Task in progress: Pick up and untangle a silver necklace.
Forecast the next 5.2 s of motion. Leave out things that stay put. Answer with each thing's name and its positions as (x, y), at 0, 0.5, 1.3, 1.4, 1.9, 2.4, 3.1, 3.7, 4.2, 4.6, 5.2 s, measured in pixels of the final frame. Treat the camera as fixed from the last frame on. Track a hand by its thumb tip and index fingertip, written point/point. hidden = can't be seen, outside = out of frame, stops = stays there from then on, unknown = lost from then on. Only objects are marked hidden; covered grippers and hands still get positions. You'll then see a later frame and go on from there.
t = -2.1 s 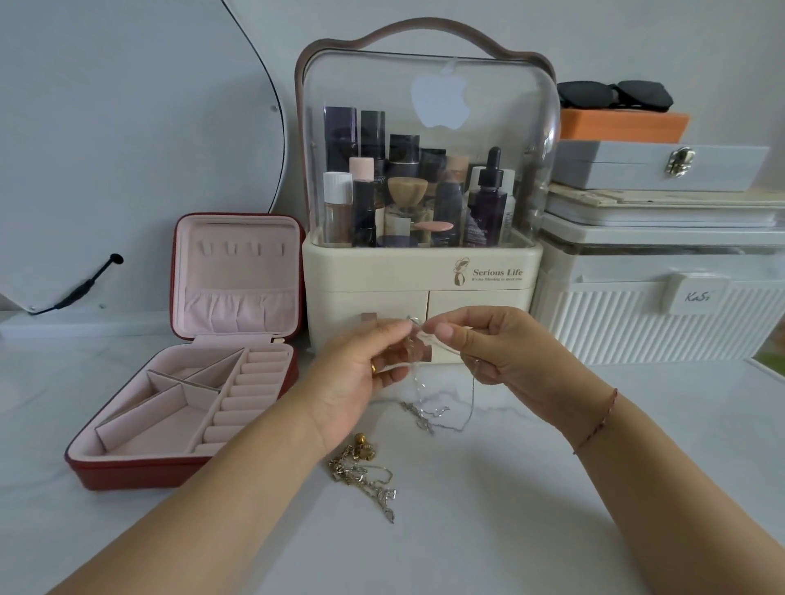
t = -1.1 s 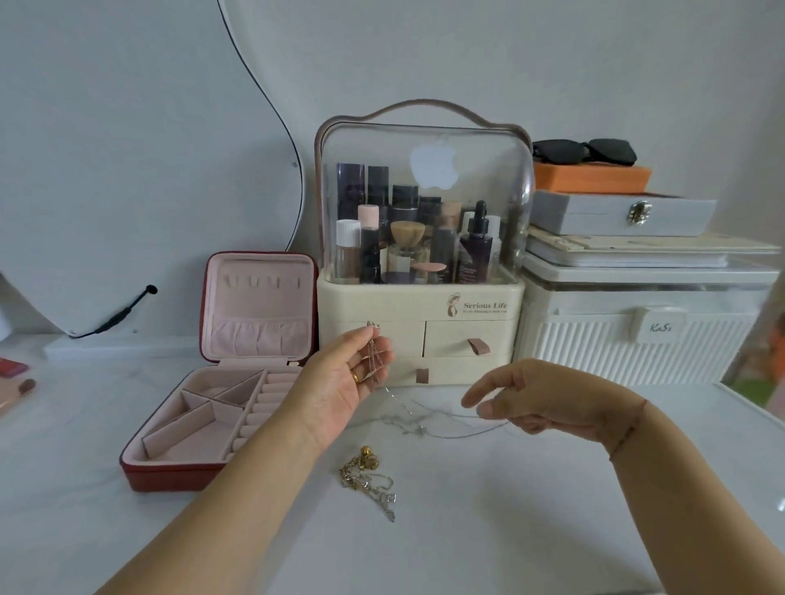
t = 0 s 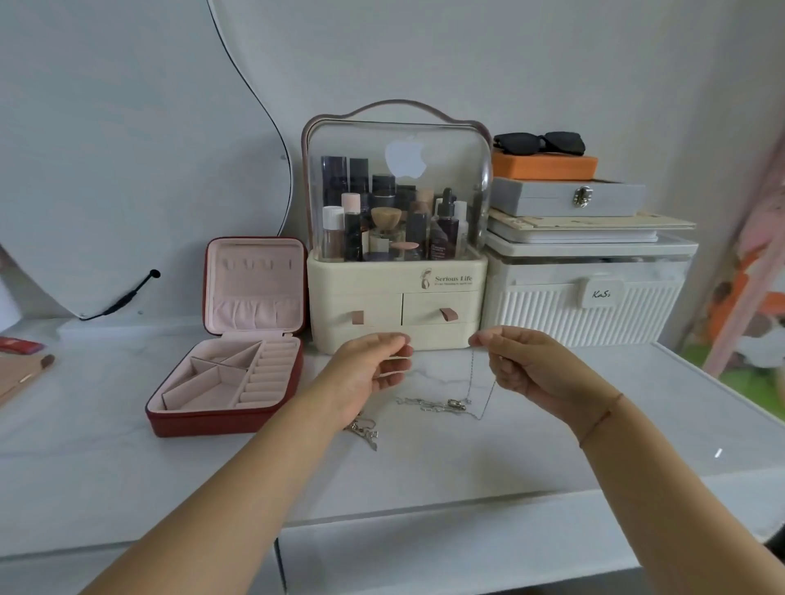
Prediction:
tangled silver necklaces: (454, 401) (474, 403) (448, 377) (450, 377) (460, 371) (453, 379) (446, 396) (434, 385) (421, 386) (421, 390) (417, 385)
left hand: (403, 339)/(411, 341) (463, 404)/(458, 400) (435, 304)/(446, 316) (439, 302)/(451, 314) (425, 286)/(435, 307) (416, 284)/(435, 309) (438, 290)/(448, 312) (447, 298)/(452, 316) (422, 309)/(428, 313) (413, 317)/(420, 323) (416, 326)/(422, 329)
right hand: (482, 336)/(469, 345) (504, 339)/(490, 348) (457, 330)/(449, 342) (447, 329)/(445, 340) (466, 311)/(463, 336) (455, 319)/(457, 341) (452, 322)/(443, 334) (450, 298)/(455, 304) (422, 314)/(417, 321) (423, 314)/(416, 320) (419, 315)/(419, 328)

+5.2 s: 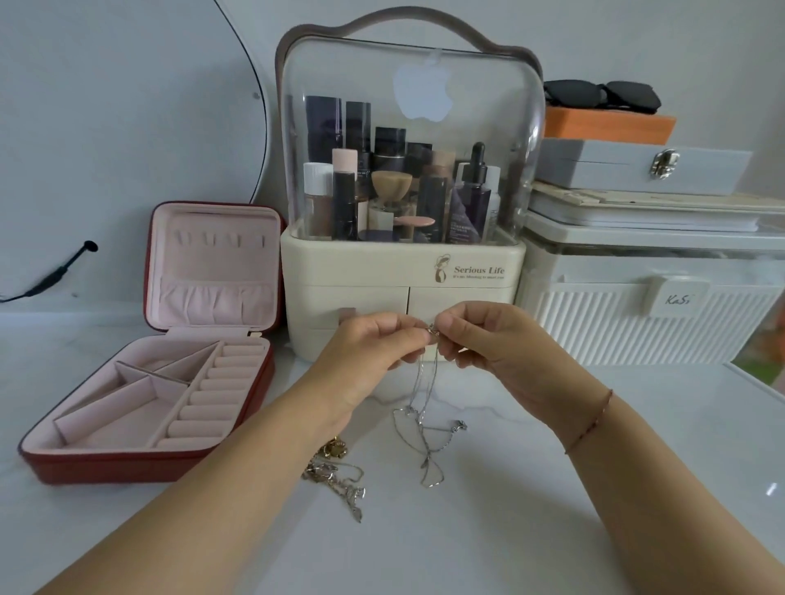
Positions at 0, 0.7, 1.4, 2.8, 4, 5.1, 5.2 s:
tangled silver necklaces: (424, 420) (428, 416) (431, 417) (439, 326) (446, 406) (440, 404) (434, 405)
left hand: (427, 334)/(435, 338) (432, 336)/(434, 336) (448, 338)/(451, 335) (362, 302)/(368, 307) (458, 361)/(464, 359) (425, 328)/(411, 333) (418, 323)/(401, 335)
right hand: (433, 319)/(432, 337) (441, 317)/(445, 340) (442, 314)/(457, 343) (550, 244)/(548, 267) (441, 325)/(443, 346) (468, 281)/(488, 321) (485, 275)/(493, 306)

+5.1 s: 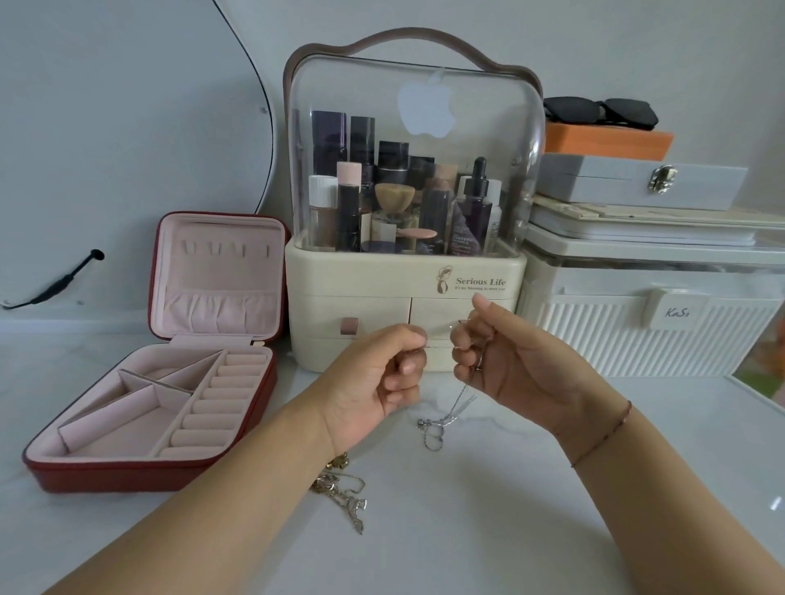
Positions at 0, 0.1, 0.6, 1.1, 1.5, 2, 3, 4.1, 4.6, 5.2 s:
tangled silver necklaces: (442, 415) (435, 416) (439, 394) (460, 348) (464, 342) (442, 388) (434, 415) (443, 411) (453, 411) (469, 383)
left hand: (427, 339)/(413, 344) (420, 334)/(403, 345) (401, 307)/(384, 334) (379, 291)/(381, 308) (381, 292)/(386, 306) (400, 311)/(410, 316) (431, 382)/(450, 346) (419, 360)/(424, 362) (413, 381)/(421, 373) (423, 391)/(418, 377)
right hand: (470, 293)/(489, 333) (487, 287)/(495, 318) (550, 263)/(551, 287) (584, 262)/(572, 249) (589, 260)/(566, 238) (541, 283)/(530, 296) (438, 367)/(426, 349) (473, 318)/(475, 329) (540, 276)/(537, 290) (609, 257)/(607, 271)

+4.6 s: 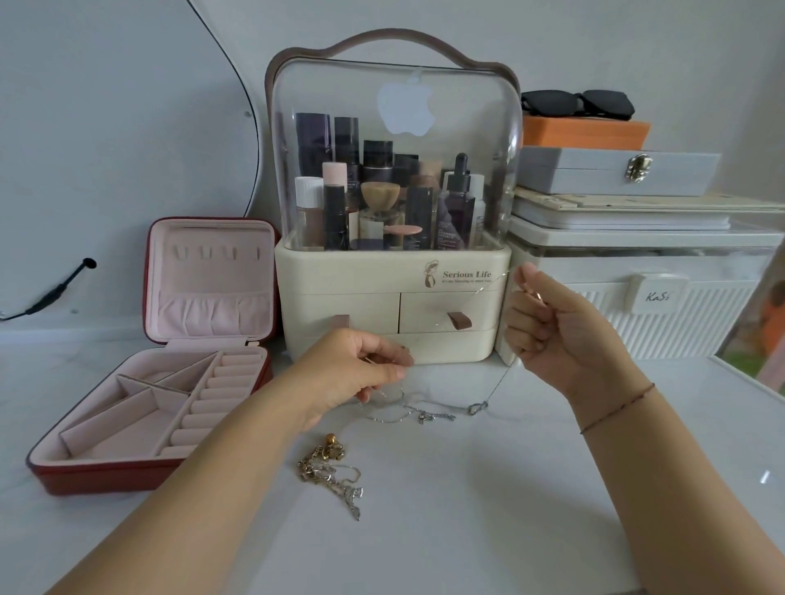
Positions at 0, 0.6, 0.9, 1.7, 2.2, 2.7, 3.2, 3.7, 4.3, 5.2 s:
tangled silver necklaces: (444, 400) (458, 373) (461, 374) (452, 367) (451, 388) (443, 402) (431, 404) (425, 389) stops
left hand: (404, 373)/(412, 365) (414, 382)/(410, 369) (438, 336)/(427, 363) (340, 283)/(339, 318) (369, 303)/(371, 341) (407, 376)/(413, 380) (430, 390)/(425, 393) (416, 342)/(423, 354) (417, 331)/(420, 341) (428, 340)/(432, 344)
right hand: (522, 267)/(520, 280) (587, 246)/(586, 259) (593, 246)/(593, 260) (616, 269)/(619, 277) (608, 273)/(614, 277) (518, 310)/(522, 328) (436, 406)/(439, 403) (439, 358)/(439, 368) (427, 355)/(423, 357) (443, 317)/(447, 335)

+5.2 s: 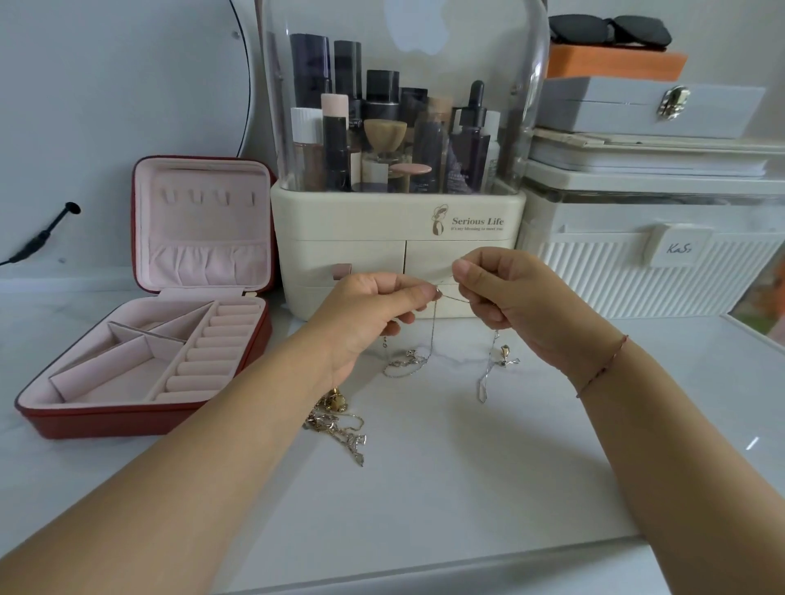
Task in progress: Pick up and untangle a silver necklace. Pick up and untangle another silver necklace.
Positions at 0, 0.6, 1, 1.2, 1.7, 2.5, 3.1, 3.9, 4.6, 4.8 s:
tangled silver necklaces: (435, 343) (432, 348) (431, 352) (433, 351) (447, 356) (439, 346) (440, 340) (448, 304) (484, 332) (483, 347)
left hand: (435, 290)/(438, 293) (424, 281)/(438, 284) (434, 294)/(439, 291) (435, 297)/(432, 305) (436, 308)/(430, 314) (432, 298)/(428, 299) (391, 254)/(396, 257) (334, 205)/(357, 258) (336, 228)/(390, 283) (360, 243)/(393, 317)
right hand: (451, 265)/(455, 285) (444, 280)/(439, 294) (435, 297)/(432, 295) (430, 298)/(437, 307) (455, 294)/(457, 307) (446, 278)/(453, 283) (451, 328)/(459, 312) (547, 264)/(536, 258) (570, 263)/(522, 265) (584, 266)/(526, 271)

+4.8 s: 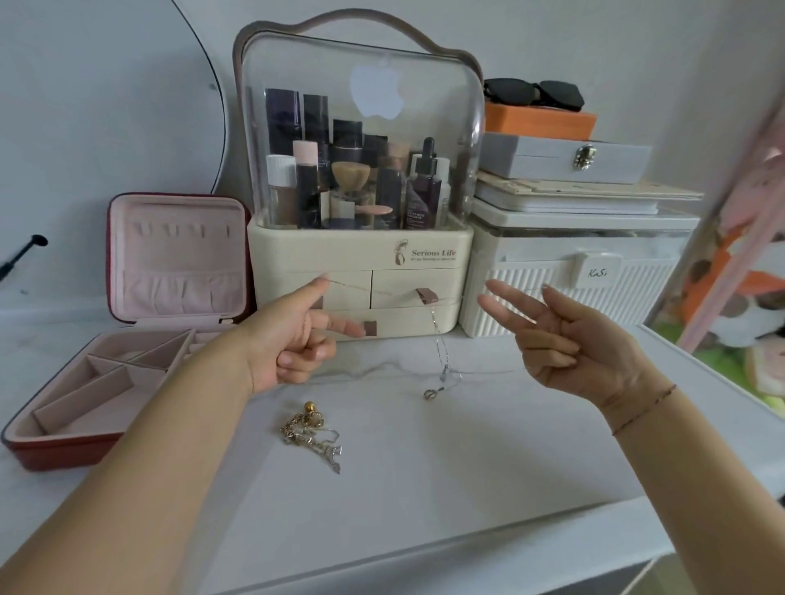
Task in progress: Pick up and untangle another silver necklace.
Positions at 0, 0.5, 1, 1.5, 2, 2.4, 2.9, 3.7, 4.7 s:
tangled silver necklaces: (442, 362) (441, 384) (438, 391) (432, 396) (449, 374) (437, 366) (434, 355) (461, 394) (454, 370)
left hand: (332, 274)/(363, 338) (334, 332)/(327, 354) (372, 336)/(375, 333) (429, 394)/(425, 391) (432, 347)/(439, 348) (422, 330)/(425, 336) (357, 273)/(352, 291) (360, 294)/(361, 302) (336, 282)/(340, 289)
right hand: (522, 290)/(475, 296) (528, 307)/(484, 323) (510, 381)/(501, 384) (430, 392)/(424, 387) (442, 327)/(443, 324) (440, 310)/(443, 311) (489, 311)/(491, 317) (513, 319)/(526, 332) (554, 328)/(543, 333)

